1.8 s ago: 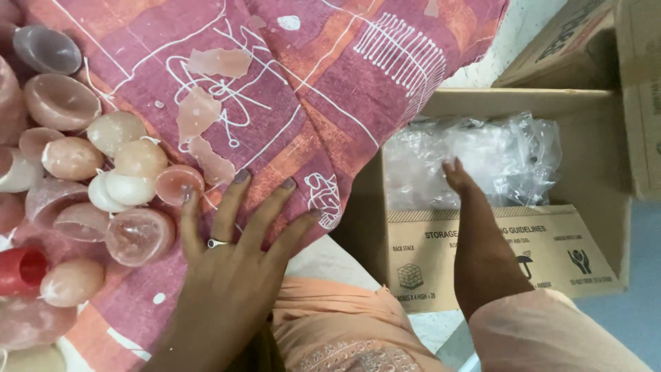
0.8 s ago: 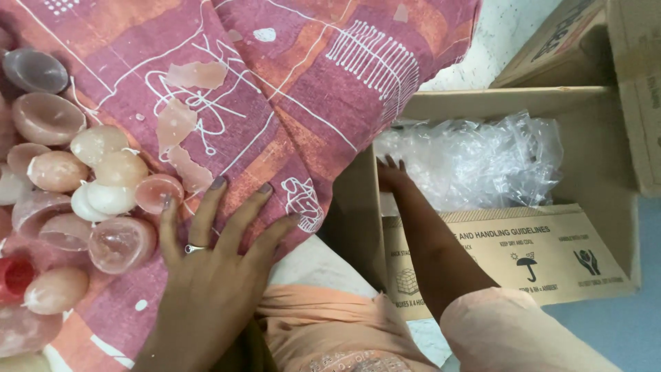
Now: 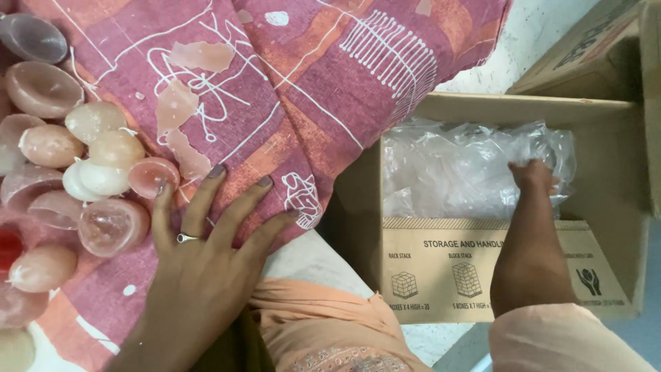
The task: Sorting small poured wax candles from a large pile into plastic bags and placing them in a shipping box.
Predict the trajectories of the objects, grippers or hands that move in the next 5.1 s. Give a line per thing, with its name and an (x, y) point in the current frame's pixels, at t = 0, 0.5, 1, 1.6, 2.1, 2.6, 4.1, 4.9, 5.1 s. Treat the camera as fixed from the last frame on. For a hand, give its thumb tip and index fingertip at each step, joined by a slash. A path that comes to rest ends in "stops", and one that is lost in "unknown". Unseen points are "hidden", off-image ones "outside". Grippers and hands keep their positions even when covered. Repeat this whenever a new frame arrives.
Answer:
clear zip plastic bag: (537, 160) (558, 156) (437, 190) outside outside hidden hidden hidden hidden
left hand: (276, 242)/(282, 216) (276, 252)/(275, 218) outside unknown
right hand: (507, 165)/(529, 162) (591, 156)/(597, 159) unknown

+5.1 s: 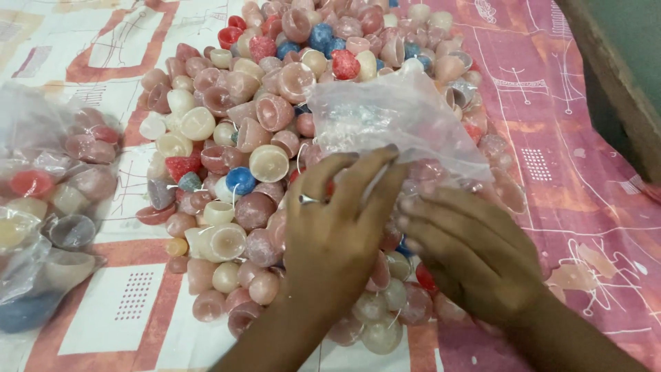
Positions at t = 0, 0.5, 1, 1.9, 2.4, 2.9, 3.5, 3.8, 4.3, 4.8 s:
clear zip plastic bag: (395, 129) (401, 161) (366, 81) (365, 130) (368, 129) (388, 127) (342, 74) (348, 95) (401, 104) (405, 82)
large mauve wax candle: hidden hidden hidden hidden hidden (488, 172) (382, 100) (339, 105) hidden hidden
left hand: (382, 206)/(398, 159) (441, 262)/(463, 216) (273, 127)/(324, 53) (293, 157)/(347, 83) (295, 159)/(346, 81) (314, 173)/(368, 85) (427, 171)/(452, 114) (435, 196)/(442, 162) (354, 156)/(411, 84) (340, 125)/(394, 67)
right hand: (410, 231)/(411, 217) (419, 243)/(410, 223) (508, 136)/(502, 126) (400, 158)/(397, 124) (405, 167)/(396, 129) (492, 210)/(493, 124) (411, 160)/(422, 138) (387, 139)/(385, 107) (508, 94)/(494, 63) unknown

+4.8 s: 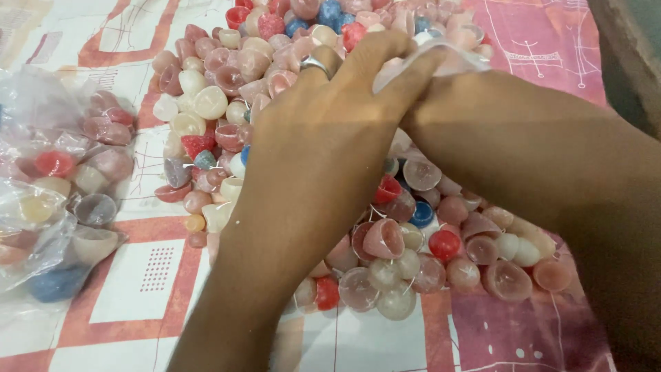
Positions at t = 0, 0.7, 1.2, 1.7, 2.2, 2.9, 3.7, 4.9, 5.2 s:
clear zip plastic bag: (439, 60) (420, 67) (442, 130) (441, 125) (425, 123) (400, 106) (422, 114) (413, 96) (418, 123)
pink cup-shaped wax candle: (383, 239) (383, 239) (371, 241) (410, 242) (481, 161) hidden hidden hidden hidden
left hand: (368, 106)/(428, 44) (328, 93)/(369, 11) (356, 155)/(417, 81) (351, 158)/(417, 78) (365, 169)/(426, 69) (349, 135)/(403, 60) (352, 124)/(407, 56) (362, 129)/(414, 53) (384, 124)/(409, 52)

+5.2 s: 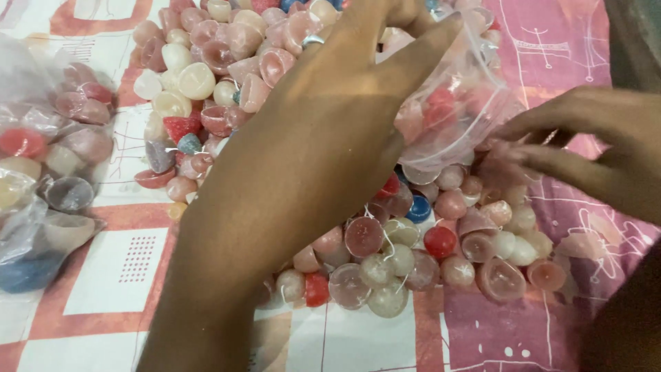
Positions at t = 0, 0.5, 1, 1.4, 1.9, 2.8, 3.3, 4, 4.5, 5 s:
clear zip plastic bag: (454, 109) (450, 113) (451, 118) (417, 101) (485, 49) (490, 160) (495, 161) (495, 165) (484, 183) (479, 185)
salmon pink wax candle: (409, 122) (412, 131) (412, 136) (424, 128) (439, 118) hidden hidden hidden hidden hidden
pale pink wax candle: hidden hidden (533, 182) (400, 134) (507, 116) hidden hidden hidden hidden hidden
left hand: (413, 108)/(452, 24) (404, 137)/(453, 41) (403, 144)/(457, 36) (357, 97)/(427, 35) outside (493, 143)/(489, 83) (488, 145)/(485, 131) (457, 152)/(470, 125) (463, 194)/(450, 147) (443, 170)/(456, 141)
right hand: (510, 156)/(504, 138) (430, 182)/(431, 145) (517, 186)/(516, 147) (460, 144)/(479, 96) (608, 15)/outside (528, 131)/(545, 97) (537, 122)/(572, 82) (555, 139)/(560, 121) (533, 168)/(531, 145) (526, 147)/(514, 139)

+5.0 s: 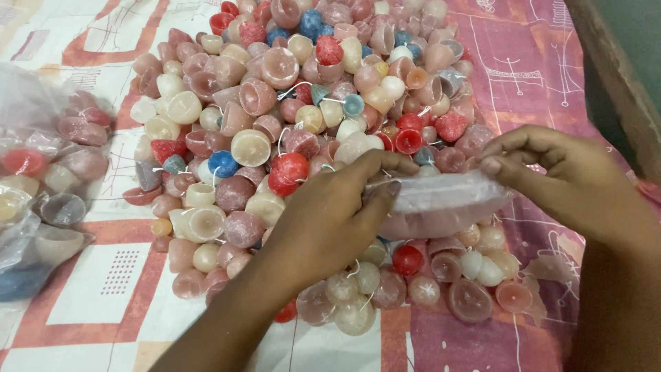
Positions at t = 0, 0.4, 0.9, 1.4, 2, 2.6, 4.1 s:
clear zip plastic bag: (439, 205) (441, 208) (447, 214) (441, 218) (16, 96) (38, 139) (102, 111)
left hand: (393, 190)/(408, 163) (388, 187)/(404, 171) (410, 221)/(417, 205) (402, 218)/(416, 204) outside outside (86, 84)/(95, 70)
right hand: (488, 168)/(480, 161) (470, 225)/(460, 184) (466, 227)/(457, 194) (468, 220)/(469, 202) (484, 162)/(478, 148) (468, 175)/(466, 160) (468, 175)/(464, 162)

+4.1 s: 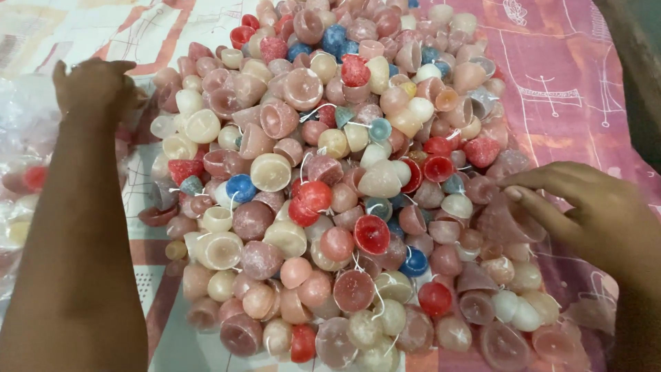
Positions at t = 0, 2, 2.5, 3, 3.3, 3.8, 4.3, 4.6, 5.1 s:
left hand: (119, 89)/(127, 76) (383, 170)/(398, 147) outside outside outside outside outside outside outside

